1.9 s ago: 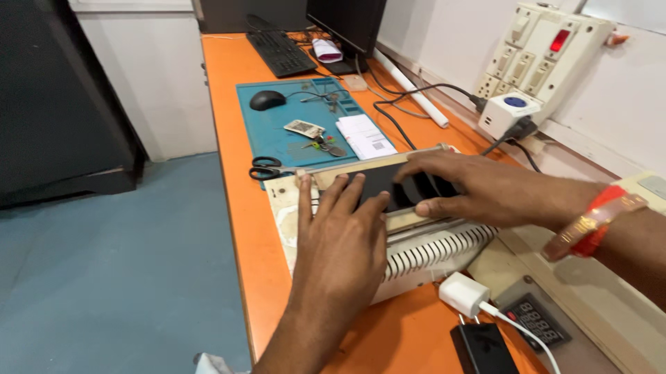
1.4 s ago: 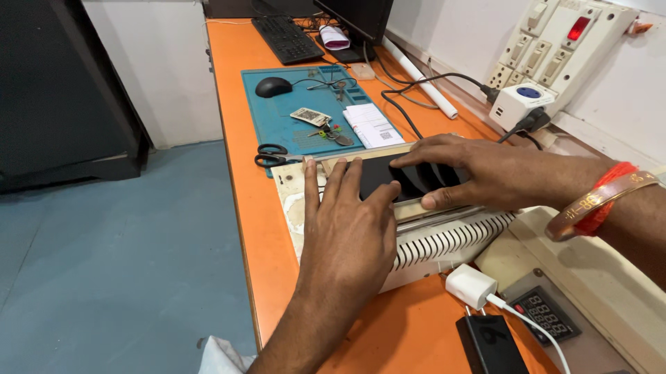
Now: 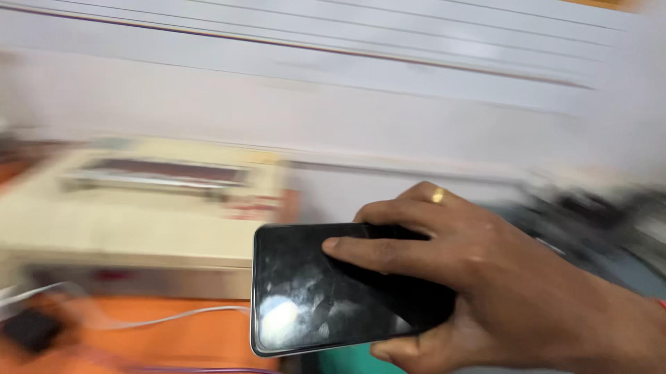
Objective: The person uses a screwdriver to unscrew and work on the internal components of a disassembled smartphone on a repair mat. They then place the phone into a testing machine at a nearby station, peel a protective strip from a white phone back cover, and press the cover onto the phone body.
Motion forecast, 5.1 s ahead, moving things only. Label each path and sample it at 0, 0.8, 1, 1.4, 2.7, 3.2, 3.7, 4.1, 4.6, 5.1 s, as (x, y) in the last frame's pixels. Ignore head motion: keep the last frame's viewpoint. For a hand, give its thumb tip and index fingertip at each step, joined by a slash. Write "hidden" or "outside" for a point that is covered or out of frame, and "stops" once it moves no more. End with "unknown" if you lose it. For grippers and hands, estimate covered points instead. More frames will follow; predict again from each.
white smartphone: (354, 288) hidden outside outside outside outside outside outside outside outside

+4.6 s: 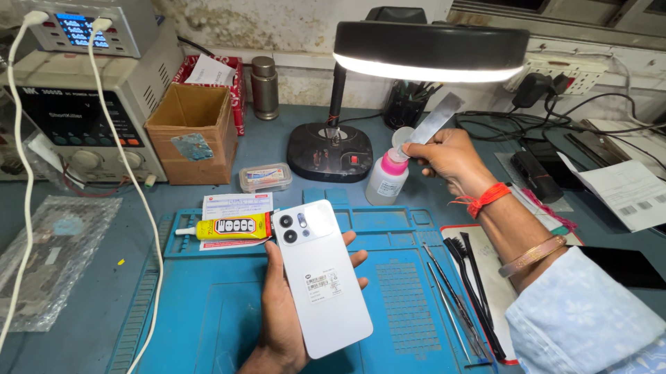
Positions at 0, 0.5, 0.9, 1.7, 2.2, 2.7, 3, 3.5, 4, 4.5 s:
white smartphone: (322, 278) (325, 279) (326, 279) (309, 269) (299, 266) (296, 267) (299, 268) (292, 266) (286, 266) (295, 272)
thin metal pry blade: (431, 125) (423, 122) (425, 123) (446, 135) (396, 248) (391, 255) (388, 239) (395, 255) (402, 264) (400, 349)
left hand: (262, 244)/(324, 220) (268, 244)/(328, 220) (267, 245)/(331, 223) (246, 242)/(315, 219) (239, 248)/(300, 219) (236, 247)/(296, 217) (239, 247)/(301, 219) (232, 248)/(292, 217) (226, 252)/(282, 218) (232, 250)/(297, 224)
right hand: (406, 147)/(414, 152) (401, 150)/(419, 150) (402, 151)/(409, 147) (407, 161)/(406, 161) (365, 273)/(368, 275) (360, 279)/(362, 283) (353, 268)/(354, 273) (361, 278)/(367, 282) (361, 280)/(366, 286) (365, 319)/(362, 309)

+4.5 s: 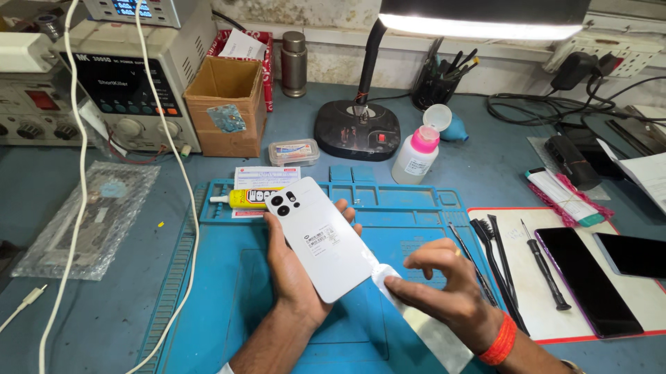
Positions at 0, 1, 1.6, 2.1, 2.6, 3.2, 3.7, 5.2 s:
white smartphone: (322, 240) (319, 235) (319, 234) (319, 235) (318, 238) (315, 237) (320, 238) (302, 229)
thin metal pry blade: (421, 317) (428, 237) (429, 243) (426, 252) (421, 252) (421, 249) (421, 247) (412, 248)
left hand: (263, 215)/(325, 195) (264, 216)/(321, 187) (268, 218)/(321, 188) (271, 219)/(322, 190) (273, 221)/(323, 194) (261, 219)/(319, 191) (267, 217)/(326, 193) (242, 221)/(293, 181)
right hand: (388, 287)/(387, 277) (385, 256)/(381, 259) (387, 258)/(383, 257) (381, 261)/(378, 256) (378, 261)/(376, 266) (382, 259)/(379, 263) (380, 263)/(390, 269) (395, 247)/(388, 252)

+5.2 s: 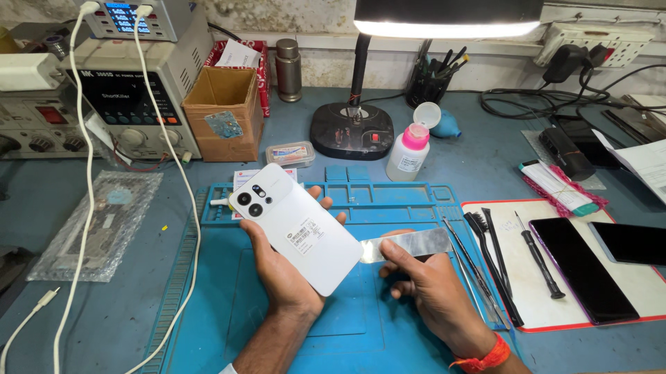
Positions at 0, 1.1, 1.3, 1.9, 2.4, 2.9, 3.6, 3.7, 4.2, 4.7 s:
white smartphone: (297, 230) (295, 269) (268, 293) (277, 286) (272, 288) (265, 289) (268, 288) (269, 288) (277, 290) (287, 290)
thin metal pry blade: (406, 245) (402, 275) (379, 284) (388, 285) (379, 285) (373, 286) (377, 289) (377, 288) (385, 285) (393, 282)
white, teal and pink cloth bundle: (561, 190) (561, 190) (561, 190) (561, 190) (561, 190) (561, 190) (561, 190) (561, 190) (544, 184) (526, 184)
left hand: (238, 224)/(287, 184) (237, 249)/(283, 215) (203, 288)/(250, 246) (214, 282)/(262, 243) (210, 289)/(258, 244) (204, 292)/(254, 246) (207, 291)/(256, 245) (207, 291)/(256, 246) (216, 287)/(264, 245) (222, 283)/(271, 243)
right hand: (388, 244)/(382, 250) (423, 291)/(426, 253) (415, 295)/(418, 263) (421, 307)/(424, 287) (418, 319)/(417, 299) (464, 325)/(458, 293) (536, 299)/(540, 267) (562, 266)/(571, 239) (573, 197)/(573, 187) (540, 203)/(543, 195)

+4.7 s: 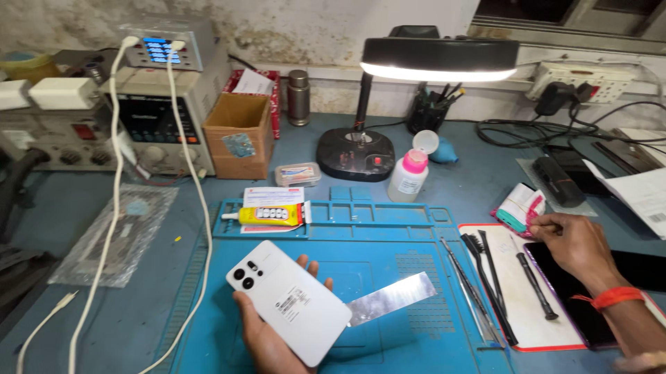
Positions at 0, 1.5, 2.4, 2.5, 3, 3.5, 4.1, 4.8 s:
white smartphone: (289, 302) (309, 278) (299, 280) (297, 279) (314, 244) (353, 290) (362, 257) (364, 260)
thin metal pry blade: (391, 298) (415, 294) (407, 310) (405, 313) (424, 260) (443, 194) (397, 195) (409, 211)
left hand: (229, 292)/(276, 257) (254, 274)/(296, 230) (249, 288)/(277, 239) (249, 290)/(275, 238) (253, 274)/(282, 219) (342, 254)/(394, 233) (391, 282)/(372, 213) (393, 286)/(371, 228)
right hand: (534, 228)/(537, 220) (382, 290)/(381, 290) (372, 297)/(371, 298) (371, 298)/(370, 299) (385, 262)/(382, 247) (410, 246)/(398, 227) (388, 250)/(381, 235) (391, 254)/(380, 251)

